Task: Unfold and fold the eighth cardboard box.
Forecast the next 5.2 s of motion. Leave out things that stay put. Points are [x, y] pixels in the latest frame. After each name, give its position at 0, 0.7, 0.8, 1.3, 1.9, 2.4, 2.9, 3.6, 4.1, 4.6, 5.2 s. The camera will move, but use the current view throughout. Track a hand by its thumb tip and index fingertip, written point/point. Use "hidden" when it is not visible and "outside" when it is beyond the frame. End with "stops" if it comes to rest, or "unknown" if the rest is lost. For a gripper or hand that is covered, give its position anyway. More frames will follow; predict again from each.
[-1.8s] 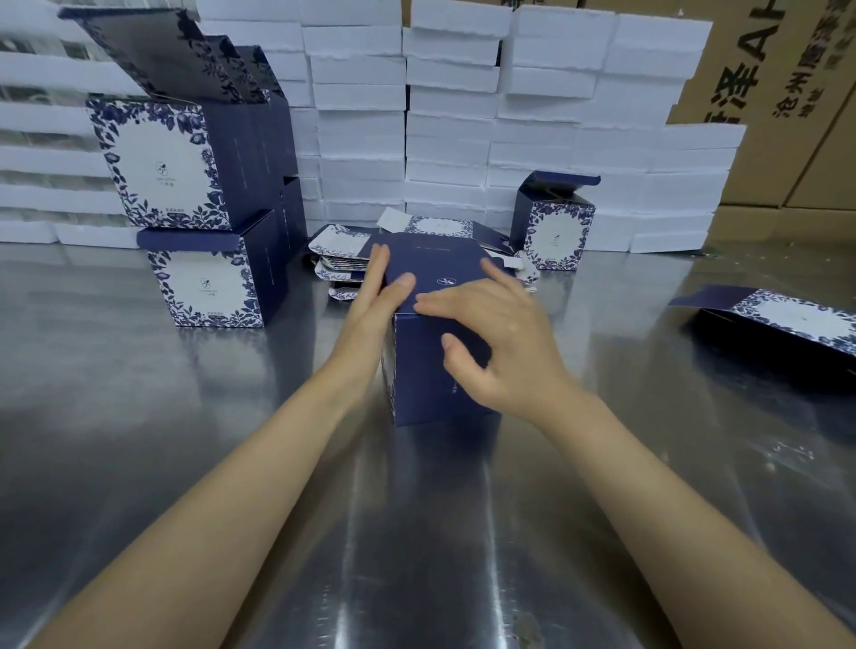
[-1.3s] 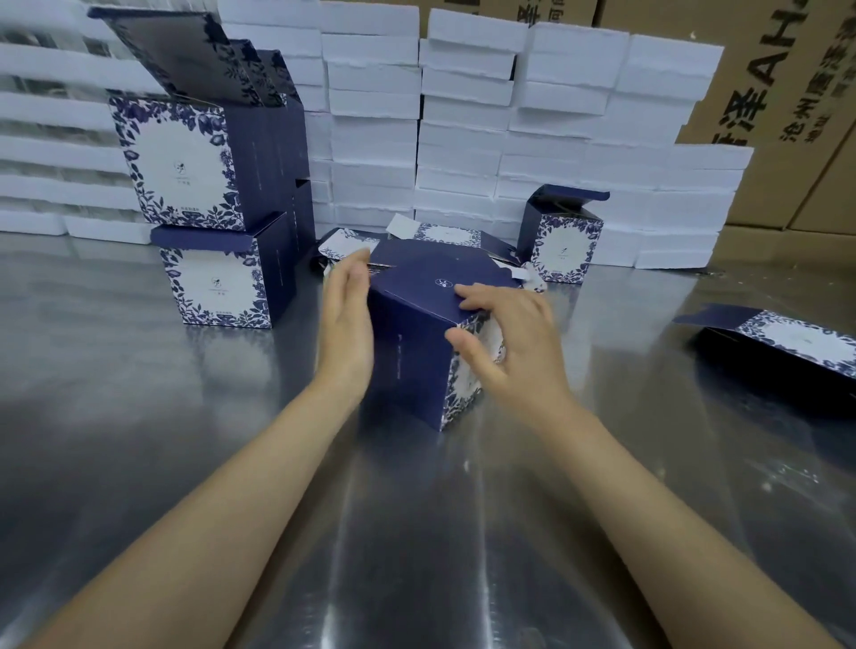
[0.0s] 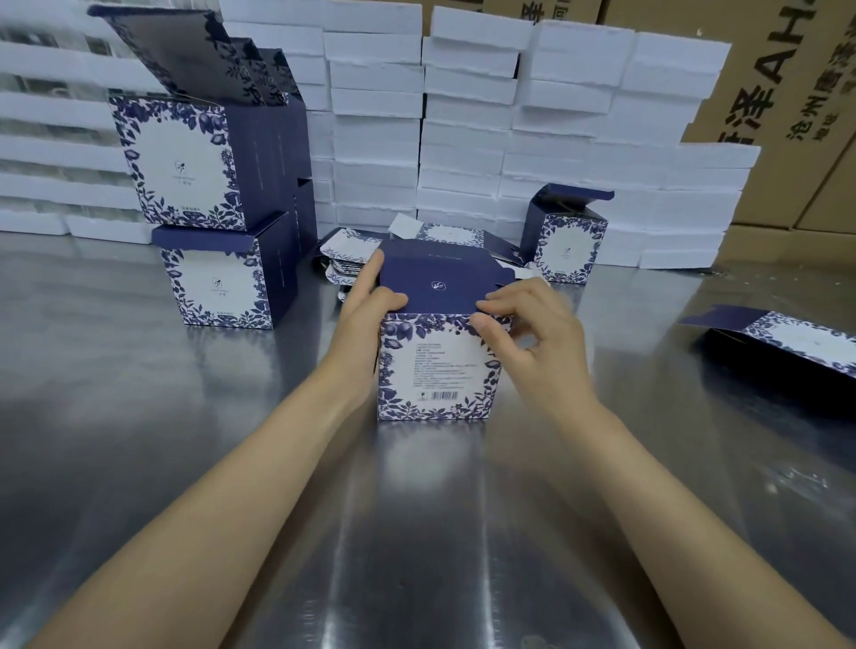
navy floral cardboard box: [439, 345] [444, 351] [443, 351] [436, 348] [437, 342] [458, 342] [461, 349] [468, 348] [459, 344] stops
left hand: [401, 293]/[382, 248] [449, 298]/[447, 310] [447, 302]/[448, 312] [435, 297]/[437, 307] [433, 298]/[423, 307] [429, 297]/[420, 301] [445, 304]/[433, 309] [436, 305]/[438, 302] [446, 308]/[450, 291] [456, 307]/[452, 303] [439, 303]/[421, 257]
right hand: [474, 313]/[478, 312] [471, 309]/[468, 311] [470, 311]/[467, 311] [474, 320]/[473, 317] [481, 308]/[479, 310] [490, 312]/[488, 305] [479, 310]/[472, 304] [480, 330]/[482, 305] [531, 301]/[503, 292] [486, 309]/[481, 305] [517, 303]/[508, 297]

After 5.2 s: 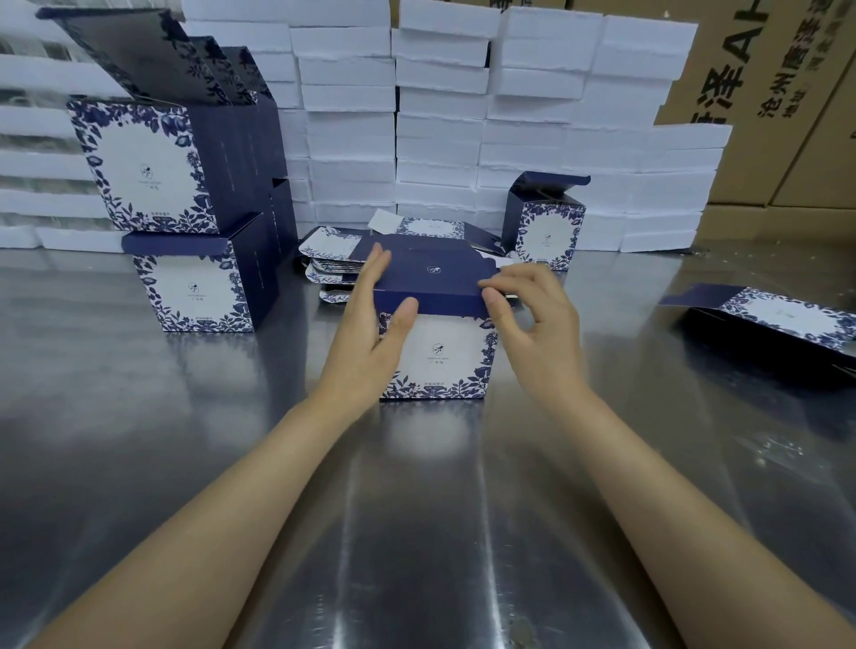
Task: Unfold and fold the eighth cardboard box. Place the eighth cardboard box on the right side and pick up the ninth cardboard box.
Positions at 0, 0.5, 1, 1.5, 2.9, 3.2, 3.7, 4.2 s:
navy floral cardboard box: [435, 331] [442, 331] [438, 338] [441, 330] [549, 297] [548, 296] [589, 272] [558, 246]
left hand: [415, 295]/[395, 250] [425, 304]/[432, 264] [426, 280]/[431, 298] [416, 289]/[430, 289] [466, 387]/[474, 349] [466, 386]/[475, 358] [466, 385]/[477, 375] [470, 383]/[483, 371]
right hand: [493, 291]/[484, 286] [481, 298]/[476, 283] [481, 291]/[464, 290] [472, 301]/[461, 293] [589, 277]/[622, 263] [533, 299]/[647, 254] [543, 283]/[625, 251] [524, 280]/[580, 231]

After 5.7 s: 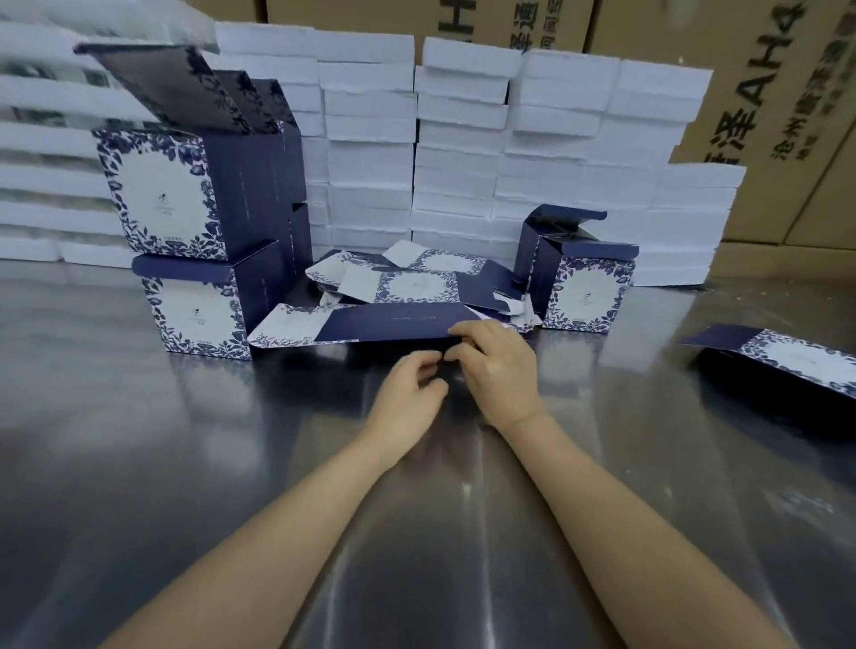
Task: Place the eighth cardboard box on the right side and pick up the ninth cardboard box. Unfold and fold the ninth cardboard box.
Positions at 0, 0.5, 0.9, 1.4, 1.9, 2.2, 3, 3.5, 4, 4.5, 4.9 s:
navy floral cardboard box blank: [388, 322] [507, 224] [637, 258] [483, 332] [456, 378] [445, 392] [439, 389] [429, 348] [463, 343] [475, 335] [454, 322]
left hand: [439, 381]/[442, 352] [429, 355]/[394, 297] [354, 324]/[361, 317] [396, 343]/[407, 317] [406, 397]/[405, 370] [359, 347]/[379, 315] [424, 388]/[366, 356] [346, 318]/[378, 331] [394, 362]/[424, 325] [432, 355]/[434, 334] [386, 326]/[397, 338]
right hand: [461, 353]/[453, 354] [523, 315]/[523, 303] [638, 316]/[655, 295] [609, 301]/[543, 312] [445, 382]/[433, 355] [438, 396]/[437, 366] [474, 376]/[516, 343] [514, 352]/[505, 347] [486, 386]/[503, 310] [515, 326]/[496, 318] [557, 314]/[532, 328]

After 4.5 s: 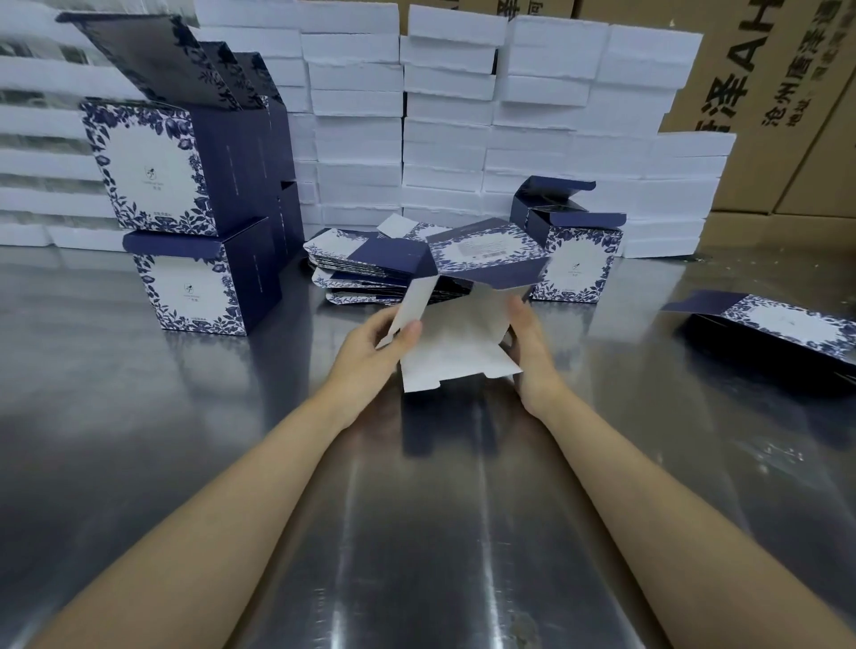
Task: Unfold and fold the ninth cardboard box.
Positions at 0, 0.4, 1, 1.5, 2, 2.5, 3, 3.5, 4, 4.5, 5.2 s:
navy floral cardboard box blank: [461, 301] [442, 290] [418, 267] [425, 278] [433, 272] [394, 282] [455, 282] [441, 290] [439, 285] [477, 311] [479, 301]
left hand: [421, 323]/[423, 303] [375, 296]/[387, 308] [355, 292]/[369, 315] [353, 292]/[377, 307] [368, 293]/[384, 291] [357, 295]/[350, 297] [396, 313]/[397, 252] [408, 328]/[419, 274] [412, 328]/[430, 288] [453, 369]/[458, 294] [461, 355]/[449, 301]
right hand: [500, 291]/[484, 287] [542, 280]/[519, 295] [500, 352]/[469, 296] [470, 313]/[482, 325] [473, 310]/[488, 270] [467, 319]/[441, 288] [517, 270]/[485, 252] [527, 329]/[502, 269] [502, 322]/[496, 283] [525, 279]/[555, 227] [488, 293]/[490, 261]

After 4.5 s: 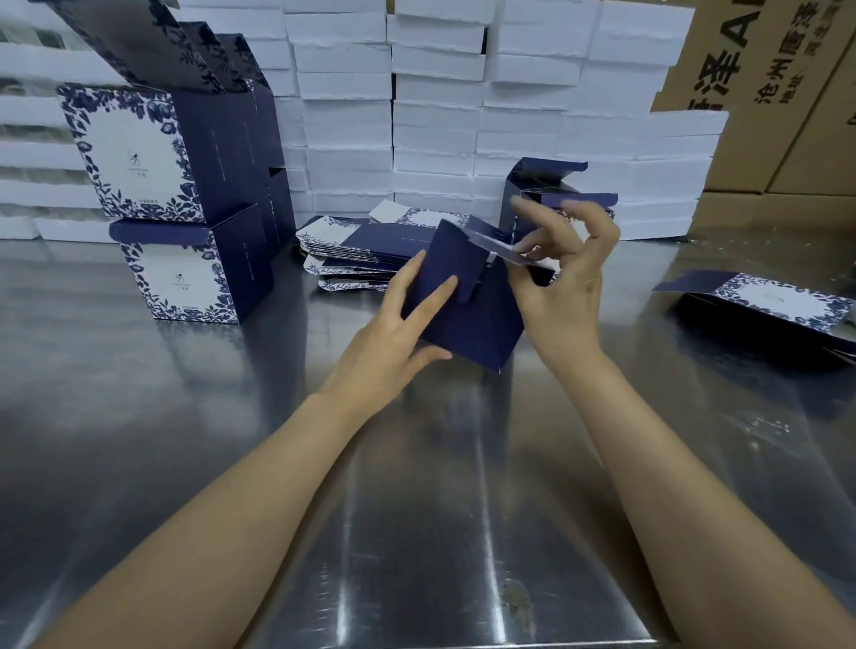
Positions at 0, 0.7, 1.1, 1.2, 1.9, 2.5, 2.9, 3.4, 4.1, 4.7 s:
navy floral cardboard box blank: [468, 292] [470, 283] [468, 288] [467, 287] [464, 247] [440, 281] [437, 293] [439, 315] [430, 343] [434, 338]
left hand: [445, 351]/[449, 276] [453, 336]/[440, 283] [456, 338]/[441, 287] [455, 338]/[440, 286] [429, 302]/[446, 262] [382, 305]/[337, 257] [384, 293]/[386, 292] [365, 261]/[389, 288] [347, 227]/[360, 312] [346, 240]/[357, 227]
right hand: [515, 259]/[543, 204] [478, 274]/[480, 242] [485, 274]/[500, 217] [479, 271]/[495, 222] [543, 250]/[527, 240] [518, 325]/[504, 311] [514, 326]/[499, 262] [511, 323]/[471, 274] [494, 266]/[496, 312] [514, 248]/[515, 222]

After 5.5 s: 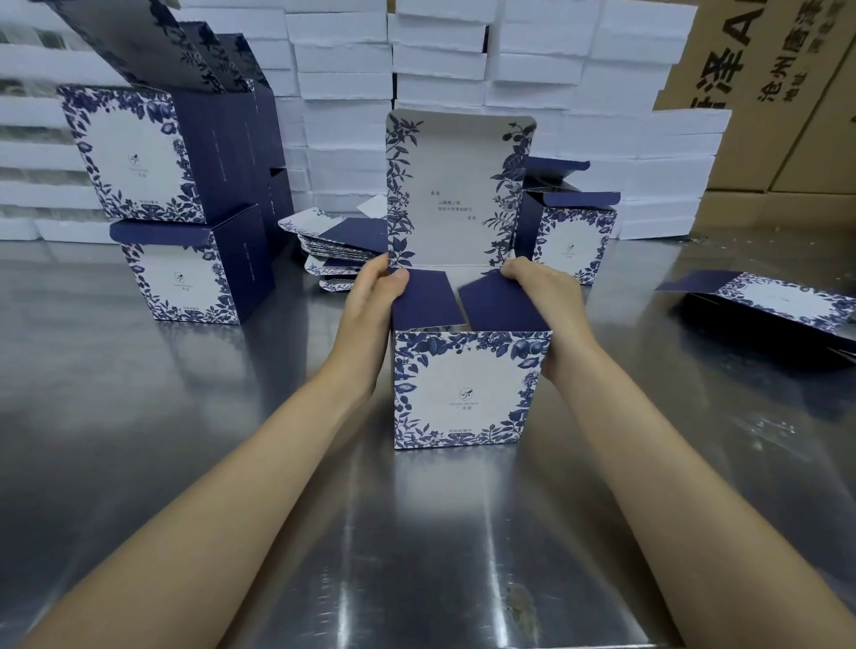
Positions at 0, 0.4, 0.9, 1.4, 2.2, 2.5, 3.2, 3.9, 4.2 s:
navy floral cardboard box blank: [463, 351] [463, 344] [450, 341] [445, 345] [429, 320] [433, 322] [429, 329] stops
left hand: [407, 276]/[415, 265] [392, 264]/[394, 246] [385, 280]/[377, 240] [378, 284]/[382, 248] [382, 263]/[395, 251] [424, 268]/[411, 236] [413, 252]/[413, 248] [407, 254]/[419, 266] [421, 254]/[412, 236]
right hand: [502, 276]/[521, 284] [522, 262]/[493, 249] [490, 267]/[484, 247] [490, 273]/[486, 255] [463, 290]/[458, 274] [473, 270]/[467, 260] [457, 254]/[453, 258] [448, 261]/[447, 269] [464, 255]/[463, 251]

